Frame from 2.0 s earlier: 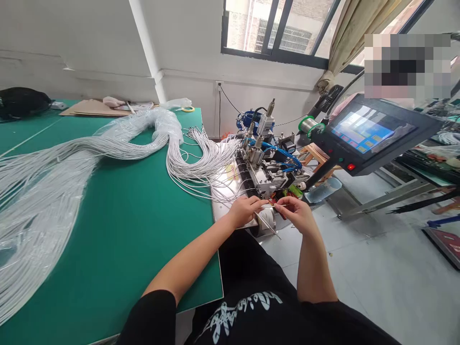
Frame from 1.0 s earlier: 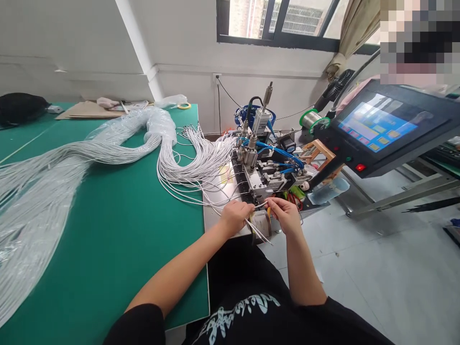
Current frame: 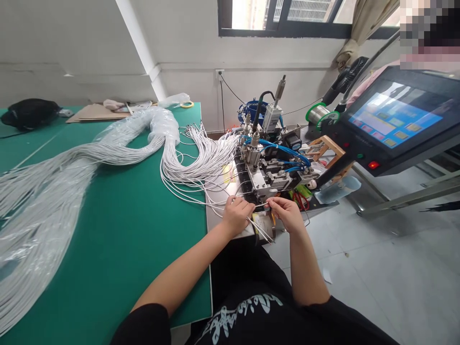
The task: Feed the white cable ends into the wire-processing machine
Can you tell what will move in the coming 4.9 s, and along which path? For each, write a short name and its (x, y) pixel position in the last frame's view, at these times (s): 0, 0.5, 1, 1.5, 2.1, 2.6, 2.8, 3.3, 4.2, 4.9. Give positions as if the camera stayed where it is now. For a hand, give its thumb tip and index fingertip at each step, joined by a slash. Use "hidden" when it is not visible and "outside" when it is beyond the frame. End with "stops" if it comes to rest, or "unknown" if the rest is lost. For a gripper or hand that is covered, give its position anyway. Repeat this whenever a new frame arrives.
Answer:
white cable: (259, 205) (259, 204) (258, 203) (258, 203) (258, 203) (258, 204) (257, 203) (235, 191) stops
right hand: (270, 201)/(266, 202) (267, 203)/(267, 205) (265, 201)/(267, 206) (265, 201)/(268, 207) (265, 202)/(268, 208) (265, 203)/(269, 208) (264, 202)/(269, 208) (268, 199)/(270, 207) (262, 206)/(263, 211) (258, 209)/(257, 211)

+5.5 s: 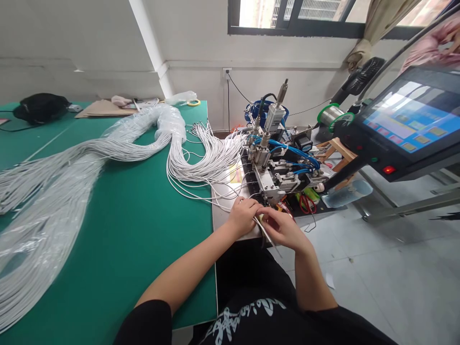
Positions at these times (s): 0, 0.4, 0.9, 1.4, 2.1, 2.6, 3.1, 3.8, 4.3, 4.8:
white cable: (264, 230) (272, 225) (279, 216) (272, 213) (267, 207) (267, 206) (233, 196) stops
white cable: hidden hidden (258, 237) (259, 237) (260, 236) (260, 236) (258, 232) (270, 206) (268, 204) (266, 204)
left hand: (256, 213)/(262, 210) (258, 211)/(265, 206) (268, 221)/(269, 215) (262, 212)/(259, 215) (252, 211)/(262, 206) (252, 210)/(262, 206) (254, 211)/(262, 207) (261, 209)/(262, 210) (250, 210)/(262, 206) (249, 210)/(259, 205)
right hand: (263, 223)/(256, 216) (268, 223)/(259, 220) (286, 207)/(285, 203) (283, 203)/(277, 201) (273, 203)/(274, 207) (272, 204)/(275, 209) (279, 204)/(279, 208) (284, 203)/(281, 200) (277, 205)/(276, 206) (273, 202)/(277, 210)

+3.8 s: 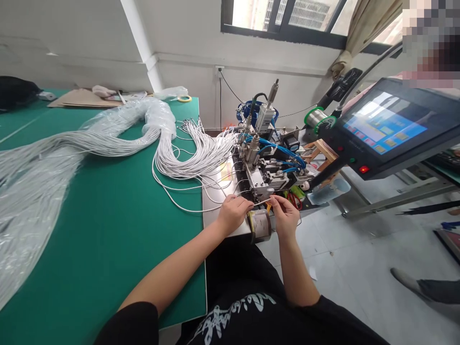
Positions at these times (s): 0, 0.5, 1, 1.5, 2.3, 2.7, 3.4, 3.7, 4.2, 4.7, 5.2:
white cable: (260, 202) (258, 201) (256, 201) (254, 203) (207, 203) stops
left hand: (252, 205)/(252, 206) (240, 207)/(252, 202) (239, 207)/(250, 202) (240, 207)/(248, 204) (241, 204)/(242, 191) (242, 204)/(244, 191) (182, 227)/(183, 215) (150, 272)/(144, 253) (154, 275)/(152, 254) stops
right hand: (273, 199)/(271, 196) (266, 201)/(266, 202) (262, 199)/(266, 206) (261, 200)/(265, 207) (266, 202)/(266, 206) (245, 214)/(243, 218) (246, 213)/(243, 214) (247, 211)/(244, 213) (248, 211)/(246, 214) (250, 210)/(246, 213) (246, 214)/(245, 218)

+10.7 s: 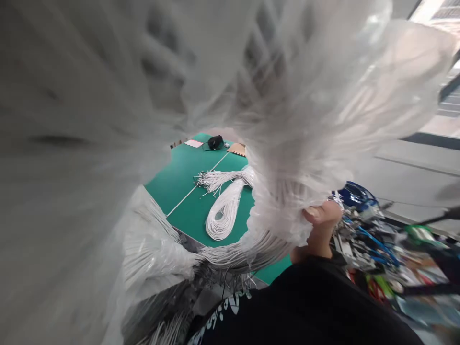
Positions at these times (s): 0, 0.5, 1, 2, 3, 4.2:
long looped white cable bundle in plastic: (237, 182) (237, 182) (237, 182) (225, 197) (219, 188) (219, 188)
thick U-shaped white cable bundle with bunched plastic wrap: hidden (278, 64) (269, 161) stops

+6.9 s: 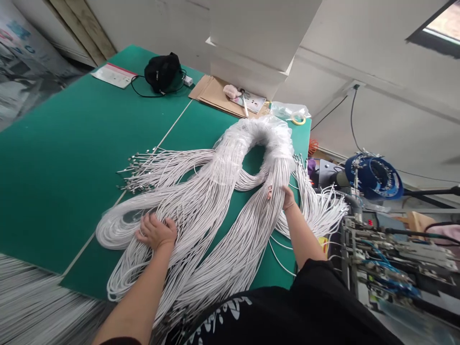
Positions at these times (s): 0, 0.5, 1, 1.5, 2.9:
thick U-shaped white cable bundle with bunched plastic wrap: (257, 130) (257, 135) (256, 144) (265, 147) hidden
right hand: (282, 187)/(270, 190) (266, 221)/(259, 221) (271, 257)/(246, 253) (261, 300)/(232, 290) unknown

